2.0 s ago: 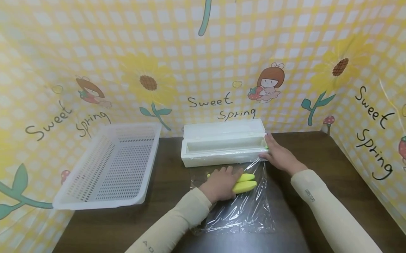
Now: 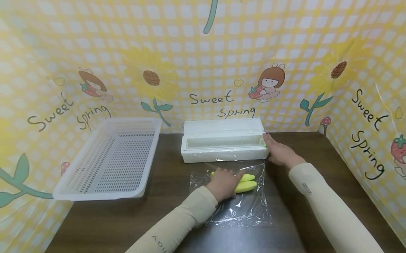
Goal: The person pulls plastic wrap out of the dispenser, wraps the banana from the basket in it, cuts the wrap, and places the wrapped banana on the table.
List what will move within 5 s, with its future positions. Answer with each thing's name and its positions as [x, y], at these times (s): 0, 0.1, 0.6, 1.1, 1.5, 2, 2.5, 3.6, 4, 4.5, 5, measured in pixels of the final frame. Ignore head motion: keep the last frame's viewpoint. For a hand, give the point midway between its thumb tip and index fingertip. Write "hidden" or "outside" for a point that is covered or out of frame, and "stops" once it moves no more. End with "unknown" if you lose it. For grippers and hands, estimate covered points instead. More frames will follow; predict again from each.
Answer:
clear plastic wrap sheet: [233, 196] [233, 196] [233, 196] [233, 196] [233, 196] [229, 195] [229, 193] [229, 193] [228, 183] stops
left hand: [233, 183] [233, 183] [228, 183] [210, 177] [208, 175] [194, 214] [188, 219] [185, 219] [186, 193] [190, 172] [194, 179]
right hand: [260, 144] [260, 144] [260, 145] [252, 197] [252, 212] [257, 223] [263, 222] [264, 220] [262, 195] [251, 177] [250, 181]

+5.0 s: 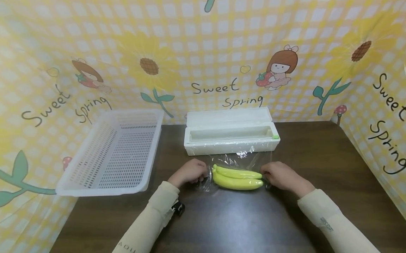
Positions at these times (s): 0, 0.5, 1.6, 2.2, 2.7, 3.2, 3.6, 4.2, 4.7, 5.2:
yellow banana bunch: [237, 179] [237, 179] [236, 178] [235, 174] [234, 170] [232, 163] stops
clear plastic wrap sheet: [235, 174] [236, 175] [237, 173] [234, 169] [234, 166] [232, 162] stops
left hand: [198, 174] [196, 176] [212, 168] [209, 161] [208, 160] [206, 158] [203, 157] [201, 149] [246, 138] [266, 139]
right hand: [257, 176] [257, 176] [247, 182] [244, 166] [244, 158] [243, 156] [245, 153] [269, 138] [261, 135] [262, 135]

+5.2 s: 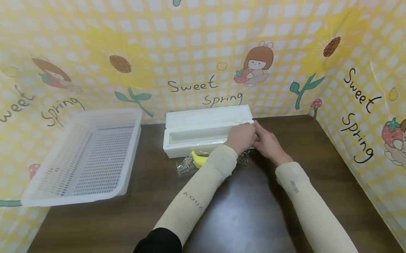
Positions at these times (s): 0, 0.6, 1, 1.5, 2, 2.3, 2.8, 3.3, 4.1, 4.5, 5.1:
green slide cutter: [254, 135] [252, 135] [251, 135] [242, 136] [236, 137] [231, 138] [225, 138] [222, 139] [216, 139] [213, 140] [212, 139]
left hand: [246, 136] [244, 136] [242, 137] [232, 139] [226, 139] [221, 139] [215, 140] [212, 140] [206, 140] [204, 140] [202, 140]

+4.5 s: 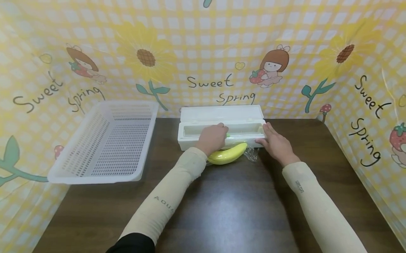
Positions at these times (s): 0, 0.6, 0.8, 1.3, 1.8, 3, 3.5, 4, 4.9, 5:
green slide cutter: [226, 135] [225, 135] [226, 134] [219, 135] [208, 135] [191, 135] [184, 135] [182, 136] hidden hidden
left hand: [217, 136] [215, 135] [215, 136] [210, 136] [199, 136] [180, 136] [173, 138] [172, 137] [182, 143] [182, 143]

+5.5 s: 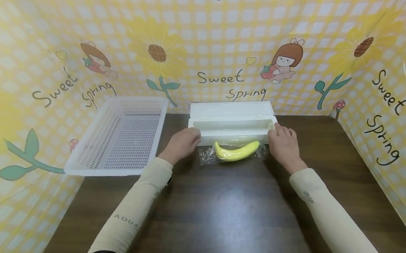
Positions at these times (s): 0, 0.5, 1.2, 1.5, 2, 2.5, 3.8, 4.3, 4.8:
yellow banana bunch: [237, 153] [238, 158] [238, 159] [238, 160] [238, 161] [238, 160] [230, 160] [239, 158] [238, 159]
clear plastic wrap sheet: [234, 150] [234, 155] [236, 157] [236, 158] [236, 160] [237, 159] [230, 159] [240, 158] [240, 159]
left hand: [192, 140] [191, 143] [191, 150] [189, 156] [192, 163] [198, 160] [214, 152] [221, 151] [208, 163]
right hand: [265, 137] [268, 143] [273, 158] [270, 163] [265, 167] [263, 164] [224, 157] [224, 159] [224, 160]

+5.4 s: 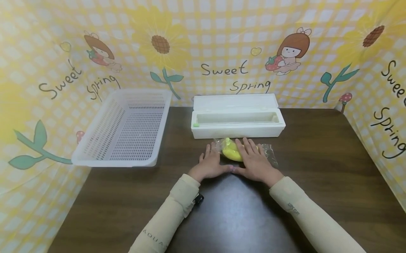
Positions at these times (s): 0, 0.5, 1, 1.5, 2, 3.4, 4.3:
left hand: [219, 153] [223, 147] [220, 145] [225, 146] [223, 143] [214, 151] [213, 152]

